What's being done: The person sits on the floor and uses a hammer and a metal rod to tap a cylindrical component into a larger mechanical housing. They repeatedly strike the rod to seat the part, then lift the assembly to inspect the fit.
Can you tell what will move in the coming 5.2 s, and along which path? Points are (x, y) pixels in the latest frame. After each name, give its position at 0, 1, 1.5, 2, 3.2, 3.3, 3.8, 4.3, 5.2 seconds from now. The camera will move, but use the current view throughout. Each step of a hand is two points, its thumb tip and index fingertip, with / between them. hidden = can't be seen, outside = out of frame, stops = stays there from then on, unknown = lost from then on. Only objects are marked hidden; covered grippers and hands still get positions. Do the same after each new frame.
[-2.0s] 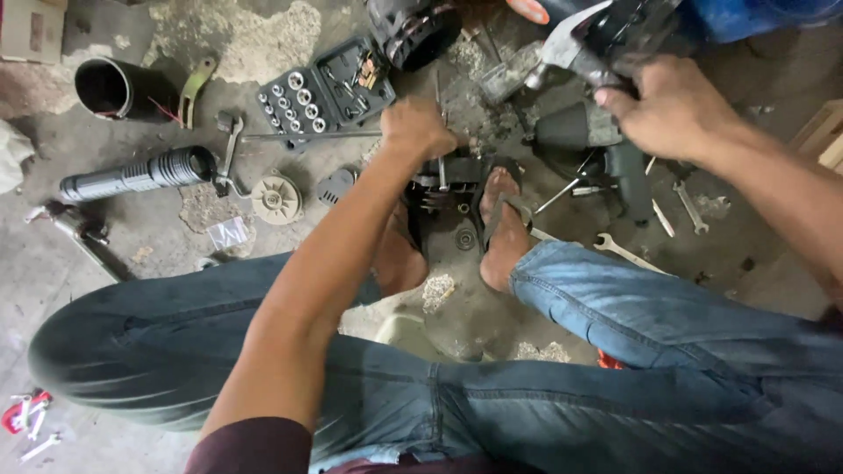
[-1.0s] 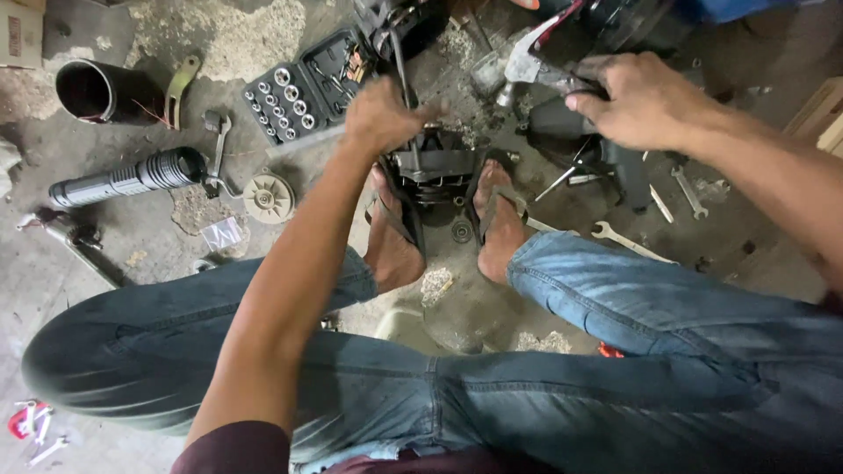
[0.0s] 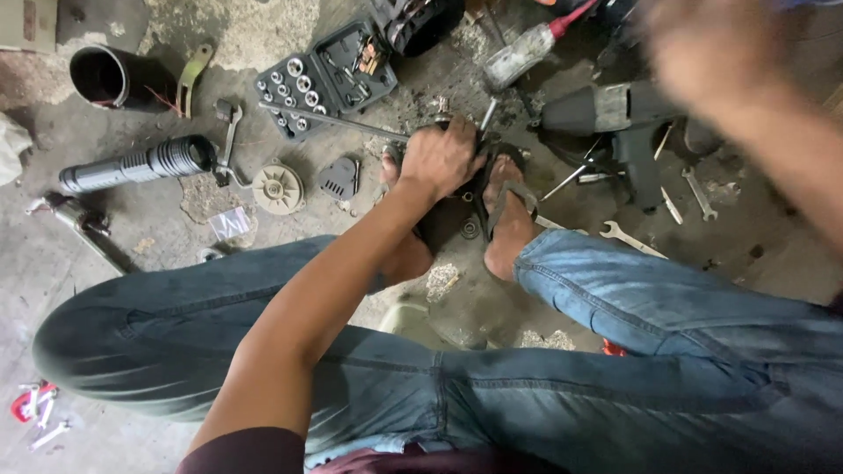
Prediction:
claw hammer: (572, 61) (588, 51) (576, 68) (571, 71) (555, 38) (557, 42) (569, 39) (580, 36) (557, 74)
T-shaped metal rod wrench: (379, 132) (371, 129) (358, 151) hidden (370, 133) (371, 136) (375, 136) (364, 123) (322, 171)
left hand: (480, 156)/(463, 133) (482, 124)/(437, 106) (447, 133)/(429, 131) (421, 127)/(416, 129) (466, 161)/(453, 131) (469, 162)/(452, 133) (471, 167)/(455, 143) (457, 124)/(435, 121) (429, 134)/(408, 132)
right hand: (606, 27)/(613, 12) (609, 80)/(614, 91) (597, 92)/(595, 91) (594, 97)/(592, 84) (579, 64)/(569, 62) (578, 69)/(564, 56) (581, 63)/(594, 69) (595, 70)/(602, 75) (578, 98)/(573, 86)

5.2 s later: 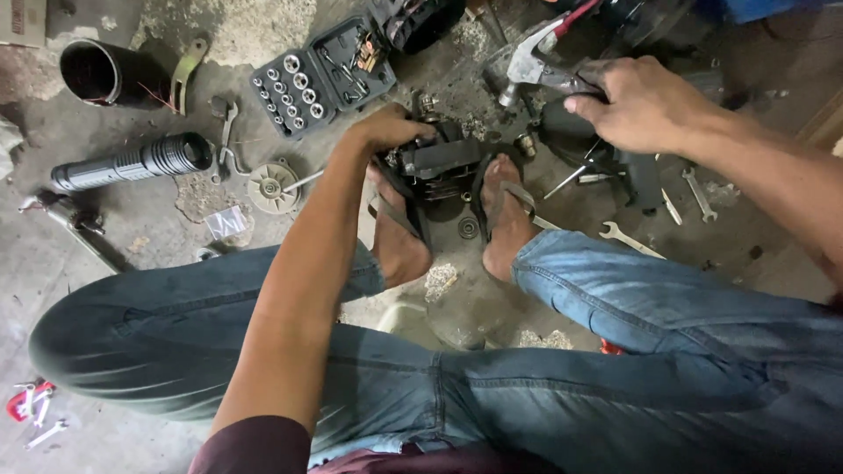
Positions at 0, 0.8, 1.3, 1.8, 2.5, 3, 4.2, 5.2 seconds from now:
claw hammer: (558, 79) (549, 66) (555, 36) (555, 22) (605, 29) (576, 63) (552, 72) hidden
T-shaped metal rod wrench: (320, 174) (366, 147) (368, 155) (365, 159) (339, 177) hidden (373, 146) (383, 128)
left hand: (428, 137)/(408, 134) (473, 154)/(456, 121) (475, 160)/(459, 135) (474, 161)/(461, 147) (456, 141)/(411, 128) (430, 148)/(420, 142) (473, 154)/(470, 132) (476, 155)/(475, 140)
right hand: (580, 103)/(574, 91) (575, 82)/(573, 63) (593, 65)/(605, 80) (591, 69)/(605, 71) (619, 56)/(622, 52) (598, 84)/(600, 79) (576, 91)/(582, 88) (461, 178)/(463, 184)

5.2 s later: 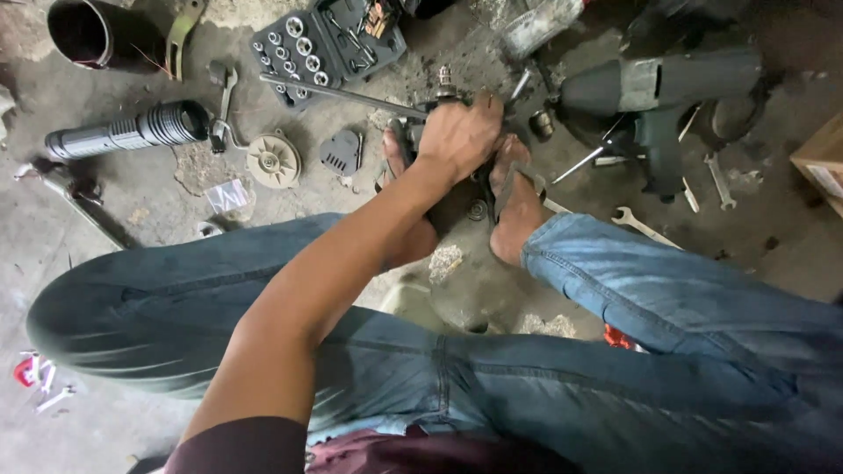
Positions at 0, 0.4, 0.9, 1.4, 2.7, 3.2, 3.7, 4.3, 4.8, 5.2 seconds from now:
claw hammer: hidden hidden (646, 21) (607, 53) (567, 73) (563, 79) (635, 25) (600, 49) stops
T-shaped metal rod wrench: (387, 105) (375, 114) (338, 124) (309, 177) (375, 131) (382, 143) (346, 134) (327, 176) (353, 120) (388, 110)
left hand: (484, 137)/(483, 121) (488, 140)/(479, 124) (474, 130)/(413, 117) (435, 126)/(420, 129) (485, 145)/(465, 123) (491, 162)/(464, 148) (461, 112)/(431, 105) (448, 119)/(427, 117) (481, 89)/(440, 92) (498, 124)/(474, 120)
right hand: (470, 161)/(470, 167) (685, 11)/(691, 20) (653, 69)/(684, 107) (625, 88)/(636, 102) (601, 82)/(595, 83) (587, 103)/(591, 100) (650, 57)/(645, 58) (624, 79)/(624, 71) (618, 79)/(622, 91) (620, 75)/(619, 81)

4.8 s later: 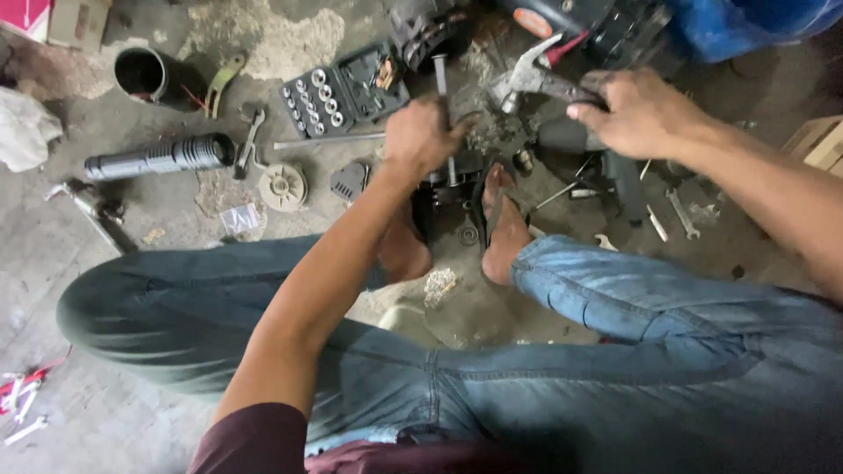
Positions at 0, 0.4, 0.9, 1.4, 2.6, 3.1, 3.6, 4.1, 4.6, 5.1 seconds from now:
claw hammer: (561, 87) (562, 87) (586, 58) (605, 57) hidden hidden hidden hidden hidden hidden
T-shaped metal rod wrench: (364, 137) (393, 135) (394, 148) (489, 141) (338, 211) stops
alternator housing with fan and pulley: (445, 182) (445, 182) (445, 182) (445, 182) (445, 182) (453, 160) (446, 143) (451, 148) (449, 149) (476, 140)
left hand: (471, 126)/(436, 129) (487, 159)/(465, 156) (488, 168)/(469, 160) (482, 169)/(468, 163) (421, 182)/(402, 146) (458, 148)/(439, 129) (438, 110)/(417, 126) (436, 112)/(411, 128) (436, 118)/(409, 127) (442, 107)/(432, 128)
right hand: (581, 112)/(586, 123) (582, 108)/(582, 115) (624, 82)/(615, 83) (606, 104)/(611, 116) (719, 234)/(734, 234) unknown

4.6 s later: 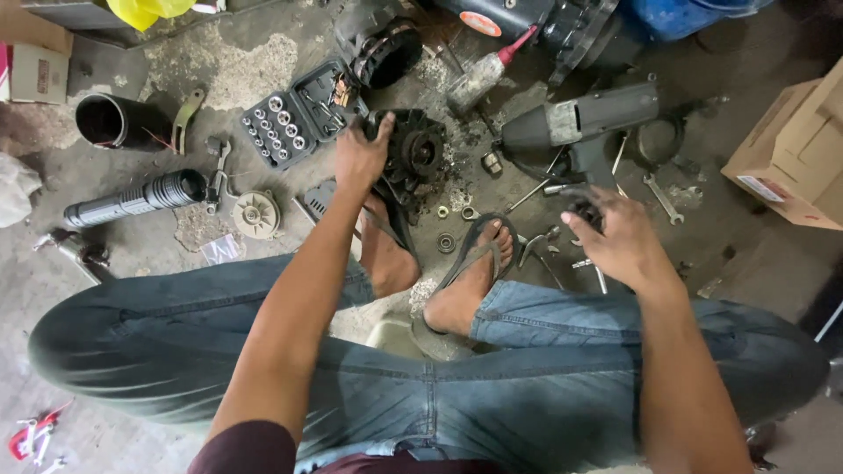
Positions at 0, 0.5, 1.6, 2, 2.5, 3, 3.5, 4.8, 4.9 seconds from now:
alternator housing with fan and pulley: (408, 149) (423, 143) (424, 220) (431, 221) (439, 222) (435, 215) (439, 213) (401, 161) (400, 162)
left hand: (394, 117)/(370, 129) (389, 110)/(385, 131) (329, 159)/(368, 165) (340, 169)/(368, 173) (342, 175)/(377, 188) (347, 158)/(378, 188) (355, 151)/(377, 168) (428, 168)/(379, 168) (428, 170)/(380, 173)
right hand: (569, 219)/(574, 209) (510, 220)/(524, 172) (464, 296)/(509, 196) (471, 305)/(516, 204) (477, 309)/(525, 212) (475, 304)/(517, 204) (455, 297)/(499, 210) (444, 227)/(475, 174) (441, 217)/(466, 158)

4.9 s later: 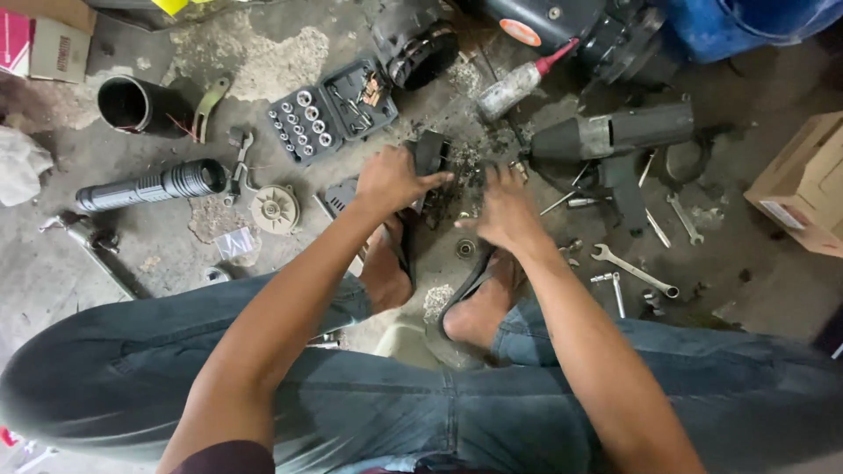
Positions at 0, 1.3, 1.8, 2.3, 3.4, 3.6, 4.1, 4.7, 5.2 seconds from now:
alternator housing with fan and pulley: (429, 171) (436, 177) (434, 178) (424, 179) (425, 173) (417, 173) (403, 184) stops
left hand: (452, 179)/(402, 177) (406, 192)/(424, 139) (403, 202)/(420, 137) (450, 196)/(416, 156) (430, 186)/(417, 173) (411, 187)/(416, 142) (217, 133)/(211, 111) (225, 158)/(212, 130) (109, 140)/(109, 152)
right hand: (459, 225)/(488, 168) (467, 151)/(467, 167) (454, 221)/(483, 163) (722, 232)/(744, 172) (804, 197)/(794, 191) (795, 200)/(798, 183) (763, 202)/(779, 174) (761, 214)/(775, 190) (755, 231)/(770, 201)

